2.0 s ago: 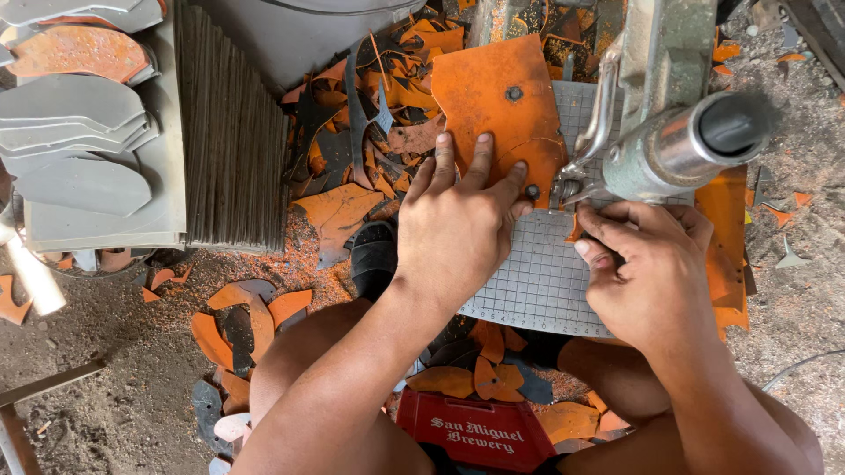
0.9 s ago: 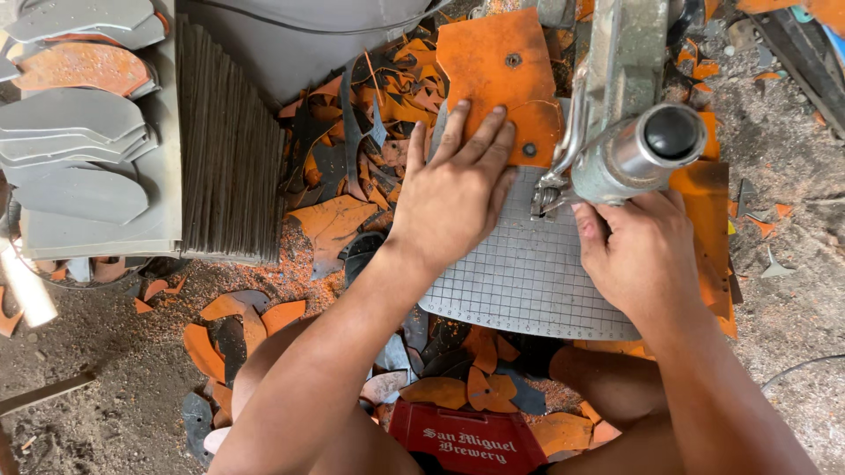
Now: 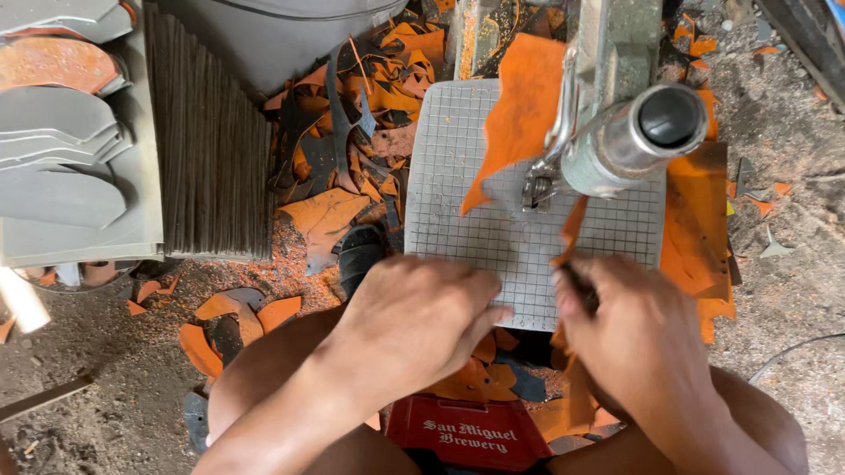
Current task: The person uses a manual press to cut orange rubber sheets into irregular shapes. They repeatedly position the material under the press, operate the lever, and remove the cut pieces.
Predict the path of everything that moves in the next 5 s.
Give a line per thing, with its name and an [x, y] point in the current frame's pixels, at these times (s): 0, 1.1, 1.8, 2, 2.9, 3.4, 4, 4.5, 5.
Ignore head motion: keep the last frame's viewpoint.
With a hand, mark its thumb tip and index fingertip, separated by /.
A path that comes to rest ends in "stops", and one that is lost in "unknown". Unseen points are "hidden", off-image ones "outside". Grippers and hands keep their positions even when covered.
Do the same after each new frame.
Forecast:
orange rubber sheet with bolt: [522, 106] [583, 243] [587, 231] [586, 229] [574, 231] [569, 238] [556, 241] [560, 241] [548, 254]
left hand: [502, 316]/[476, 304] [475, 226]/[489, 225] [498, 221]/[486, 203] [498, 218]/[489, 198] [500, 189]/[494, 157] [506, 175]/[507, 133] [480, 245]/[478, 208] [512, 285]/[504, 228] [488, 279]/[491, 235]
right hand: [559, 286]/[570, 272] [615, 318]/[577, 218] [631, 296]/[629, 237] [625, 279]/[609, 225] [580, 304]/[587, 209] [539, 305]/[588, 214] [506, 293]/[590, 225] [556, 296]/[590, 189] [577, 294]/[590, 237]

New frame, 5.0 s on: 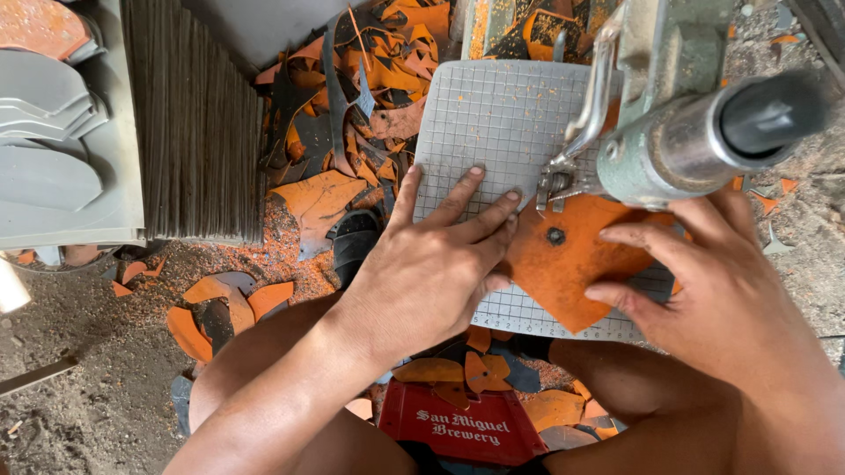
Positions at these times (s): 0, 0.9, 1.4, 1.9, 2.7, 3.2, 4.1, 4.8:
orange rubber sheet with bolt: [570, 257] [546, 252] [545, 236] [545, 223] [540, 200] [536, 185] [541, 146] [549, 126]
left hand: [500, 279]/[504, 231] [509, 313]/[494, 254] [515, 301]/[499, 239] [524, 295]/[500, 225] [512, 266]/[499, 197] [506, 246]/[502, 177] [497, 207]/[508, 144] [503, 174]/[519, 120]
right hand: [594, 297]/[613, 237] [617, 298]/[601, 270] [614, 289]/[607, 268] [616, 278]/[610, 254] [597, 260]/[599, 230] [588, 248]/[594, 225] [559, 234]/[588, 210] [567, 225]/[584, 205]

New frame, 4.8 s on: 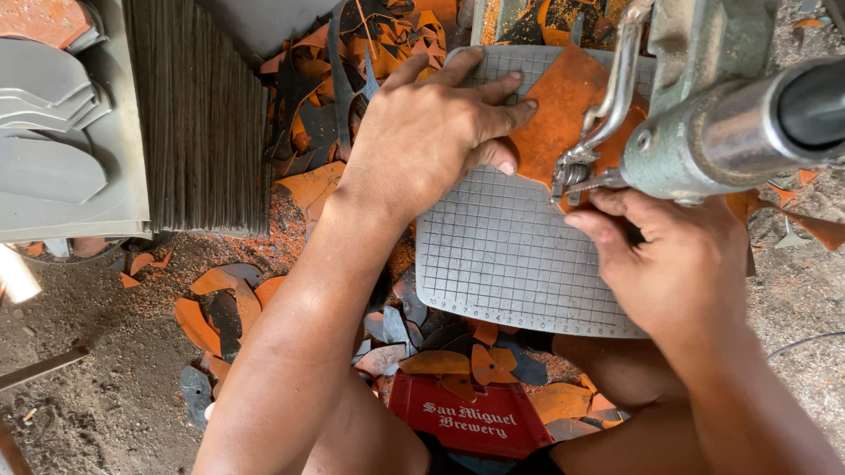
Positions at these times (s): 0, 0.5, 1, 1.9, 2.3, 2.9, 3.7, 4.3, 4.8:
orange rubber sheet with bolt: [561, 116] [566, 113] [571, 109] [585, 89] [585, 22] [447, 70] [442, 210] [462, 249] [458, 254]
curved orange rubber piece: hidden hidden hidden hidden [600, 217] [565, 266] [574, 222] [567, 225] [563, 227]
left hand: [512, 166]/[530, 110] [516, 148]/[536, 89] [526, 131]/[524, 72] [551, 109]/[564, 63] [515, 97]/[586, 57] [451, 159]/[511, 129] [475, 279]/[476, 264] [517, 299]/[484, 206] [518, 296]/[485, 204]
right hand: [579, 219]/[597, 199] [586, 222]/[598, 193] [579, 220]/[598, 193] [570, 214]/[596, 191] [604, 278]/[625, 242] [588, 299]/[597, 251] [585, 250]/[602, 209] [582, 255]/[599, 216] [578, 255]/[596, 218]

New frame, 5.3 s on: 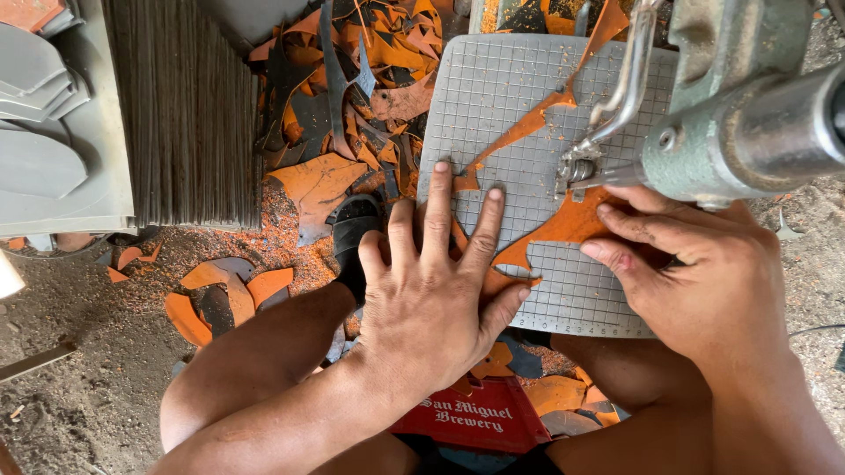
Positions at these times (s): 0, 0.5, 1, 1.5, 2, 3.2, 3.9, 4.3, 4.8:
orange rubber sheet with bolt: [465, 248] [468, 242] [466, 229] [470, 224] [474, 209] [497, 218] [528, 279] [530, 278] [508, 227]
curved orange rubber piece: [574, 222] [572, 218] [574, 210] [573, 200] [555, 189] [584, 335] hidden hidden hidden
left hand: [526, 294]/[495, 197] [535, 281]/[490, 183] [535, 266]/[488, 175] [541, 262]/[497, 172] [541, 241]/[506, 156] [492, 313]/[417, 181] [444, 307]/[469, 265] [465, 351]/[463, 282] [438, 259]/[489, 234]
right hand: [590, 249]/[611, 214] [597, 233]/[615, 194] [593, 225]/[614, 184] [599, 209]/[619, 164] [605, 186]/[631, 151] [615, 314]/[605, 258] [580, 333]/[566, 284] [588, 350]/[580, 314] [605, 267]/[600, 222]

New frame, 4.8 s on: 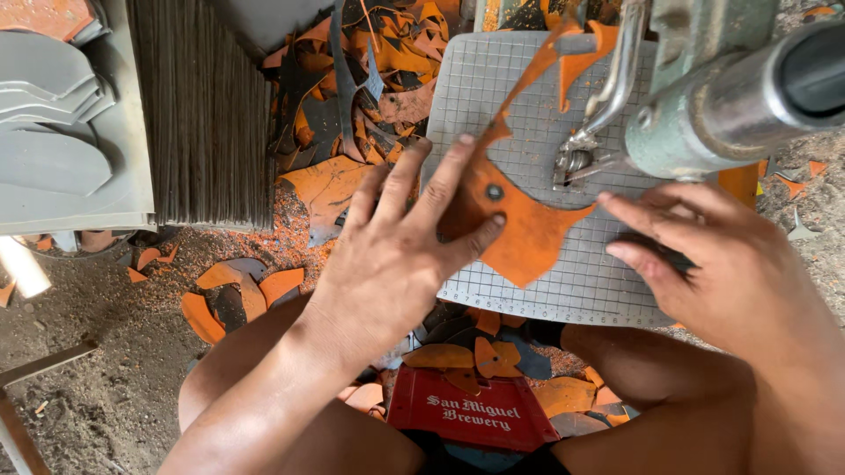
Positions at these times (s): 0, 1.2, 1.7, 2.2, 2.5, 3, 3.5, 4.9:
orange rubber sheet with bolt: [508, 222] [532, 158] [532, 156] [529, 153] [525, 156] [525, 175] [525, 185] [547, 211]
left hand: [441, 253]/[490, 229] [484, 188]/[501, 149] [476, 184]/[498, 146] [485, 190]/[498, 145] [483, 201]/[491, 153] [492, 222]/[501, 162] [504, 237]/[511, 175] [558, 263]/[529, 228]
right hand: [606, 261]/[601, 216] [583, 230]/[590, 208] [588, 220]/[601, 204] [589, 204]/[612, 184] [595, 193]/[633, 170] [624, 176]/[636, 166] [632, 156]/[639, 152] [601, 252]/[592, 229]

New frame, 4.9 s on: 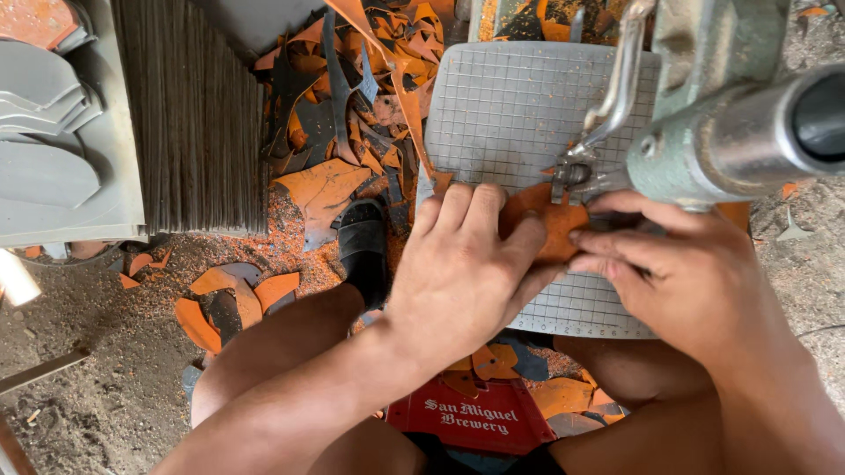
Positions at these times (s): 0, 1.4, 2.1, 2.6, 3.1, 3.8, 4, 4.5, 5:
orange rubber sheet with bolt: [544, 222] [545, 223] [547, 213] [543, 205] [537, 195] [534, 179] [533, 174] [532, 165] [529, 159]
left hand: [555, 274]/[526, 240] [514, 292]/[499, 251] [516, 287]/[499, 242] [518, 275]/[497, 235] [525, 268]/[501, 229] [527, 254]/[500, 216] [529, 251]/[503, 215] [531, 245]/[506, 217] [531, 233]/[515, 210]
right hand: [598, 261]/[588, 238] [591, 276]/[605, 247] [570, 295]/[582, 242] [569, 282]/[577, 246] [570, 275]/[578, 238] [572, 271]/[576, 236] [555, 282]/[586, 221] [555, 270]/[610, 195] [563, 258]/[608, 195]

